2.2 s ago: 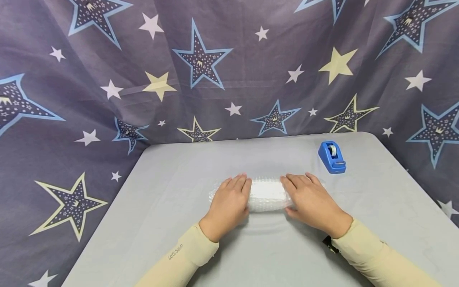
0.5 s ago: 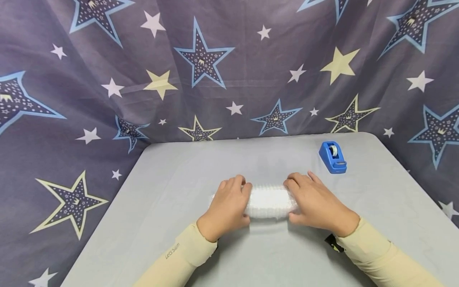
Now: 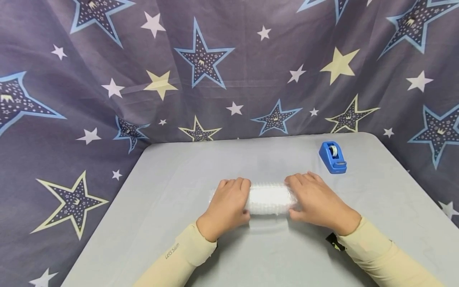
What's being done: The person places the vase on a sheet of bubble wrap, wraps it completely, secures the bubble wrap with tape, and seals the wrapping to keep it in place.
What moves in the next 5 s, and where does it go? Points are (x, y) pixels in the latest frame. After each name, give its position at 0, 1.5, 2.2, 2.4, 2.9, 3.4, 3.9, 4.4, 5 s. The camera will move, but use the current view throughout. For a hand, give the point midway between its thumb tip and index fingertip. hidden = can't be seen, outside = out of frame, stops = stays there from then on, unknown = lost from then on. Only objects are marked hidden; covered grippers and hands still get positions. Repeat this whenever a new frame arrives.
white vase in bubble wrap: (269, 199) (269, 191) (269, 188) (269, 187) (269, 186) (268, 185) (268, 185) (269, 183) (270, 187)
left hand: (239, 199) (240, 188) stops
right hand: (282, 195) (280, 186) (281, 182) (281, 181) (279, 183) (279, 184) (280, 185) (282, 185) (284, 188)

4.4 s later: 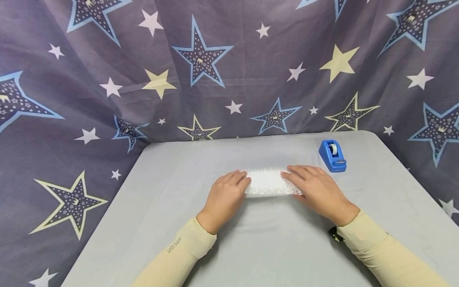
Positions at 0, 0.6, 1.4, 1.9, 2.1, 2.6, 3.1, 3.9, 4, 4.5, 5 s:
right hand: (281, 184) (284, 187) (283, 180) (286, 180) (294, 177) (331, 153) (329, 157) stops

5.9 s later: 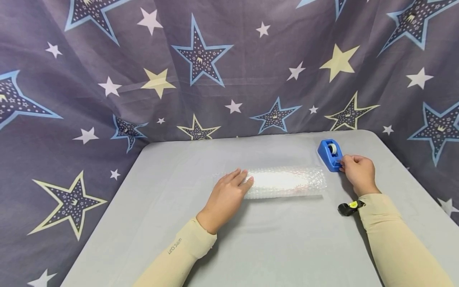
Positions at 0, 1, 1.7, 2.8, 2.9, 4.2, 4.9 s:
strip of clear tape: (339, 162) (341, 164) (339, 171) (266, 180) (267, 181) (268, 186) hidden
right hand: (336, 161) (336, 165) (337, 167) (263, 180) (263, 182) (268, 194) (260, 208)

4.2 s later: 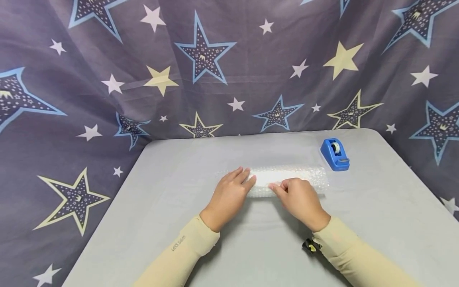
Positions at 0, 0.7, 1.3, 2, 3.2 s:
white vase in bubble wrap: (270, 180) (272, 180) (272, 181) (272, 180) (264, 190)
left hand: (245, 181) (247, 180) (243, 166) (247, 169) (247, 186)
right hand: (271, 192) (262, 206) (261, 193) (265, 183) (265, 178)

